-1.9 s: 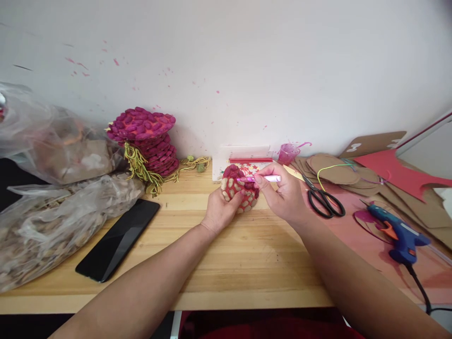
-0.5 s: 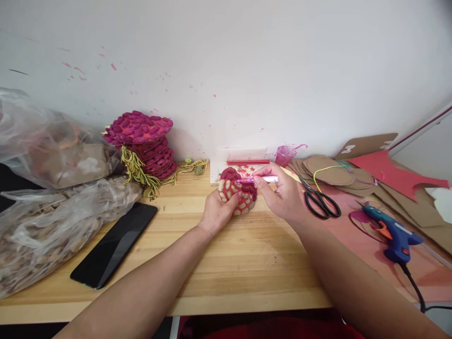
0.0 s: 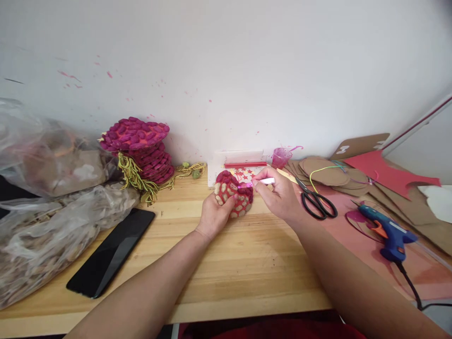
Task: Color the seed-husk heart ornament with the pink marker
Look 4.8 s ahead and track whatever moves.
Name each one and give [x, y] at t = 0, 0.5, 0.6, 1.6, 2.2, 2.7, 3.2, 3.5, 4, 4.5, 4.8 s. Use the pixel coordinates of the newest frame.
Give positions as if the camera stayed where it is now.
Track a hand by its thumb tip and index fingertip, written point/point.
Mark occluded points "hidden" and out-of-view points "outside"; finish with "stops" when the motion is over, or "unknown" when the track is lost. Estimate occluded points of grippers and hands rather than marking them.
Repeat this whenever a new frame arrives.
pink marker with white barrel: [256, 184] [257, 180] [256, 182] [288, 149] [287, 151] [281, 149] [294, 145] [293, 154] [261, 184] stops
left hand: [240, 194]/[237, 192] [240, 195]/[238, 192] [239, 193]/[236, 192] [242, 196]/[240, 194] [243, 195]/[241, 195] [244, 197]/[241, 195] [240, 193]/[240, 192] [242, 195]/[243, 194] [244, 196]/[247, 197] stops
right hand: [253, 182]/[256, 184] [256, 178]/[257, 181] [255, 180]/[256, 182] [284, 152]/[286, 152] [282, 153]/[284, 153] [276, 150]/[279, 154] [295, 138]/[295, 144] [291, 146]/[294, 152] [260, 181]/[265, 184] stops

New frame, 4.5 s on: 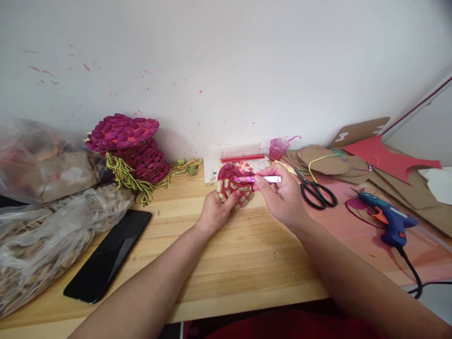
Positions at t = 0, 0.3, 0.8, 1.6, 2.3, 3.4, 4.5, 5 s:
left hand: [242, 191]/[244, 192] [241, 192]/[244, 193] [242, 192]/[243, 194] [243, 193]/[245, 191] [244, 193]/[242, 200] [242, 190]/[237, 200] [240, 188]/[234, 201] [238, 190]/[234, 203]

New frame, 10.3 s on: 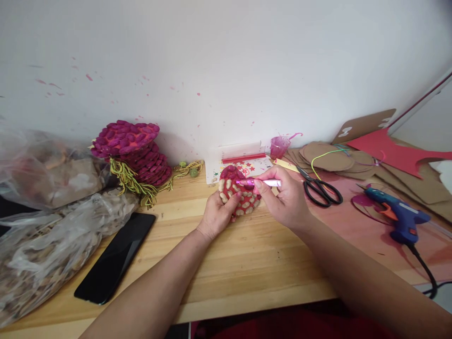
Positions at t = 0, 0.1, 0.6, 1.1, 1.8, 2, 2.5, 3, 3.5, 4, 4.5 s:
left hand: [245, 192]/[238, 203] [246, 192]/[239, 203] [244, 190]/[237, 201] [240, 187]/[238, 199] [237, 187]/[230, 198] stops

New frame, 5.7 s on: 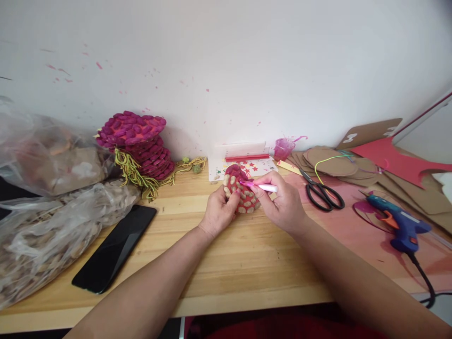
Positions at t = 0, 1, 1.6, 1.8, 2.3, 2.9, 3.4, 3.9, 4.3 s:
pink marker with white barrel: [258, 186] [261, 187] [258, 188] [259, 189] [268, 188] [263, 186] [265, 187] [266, 183] [265, 182]

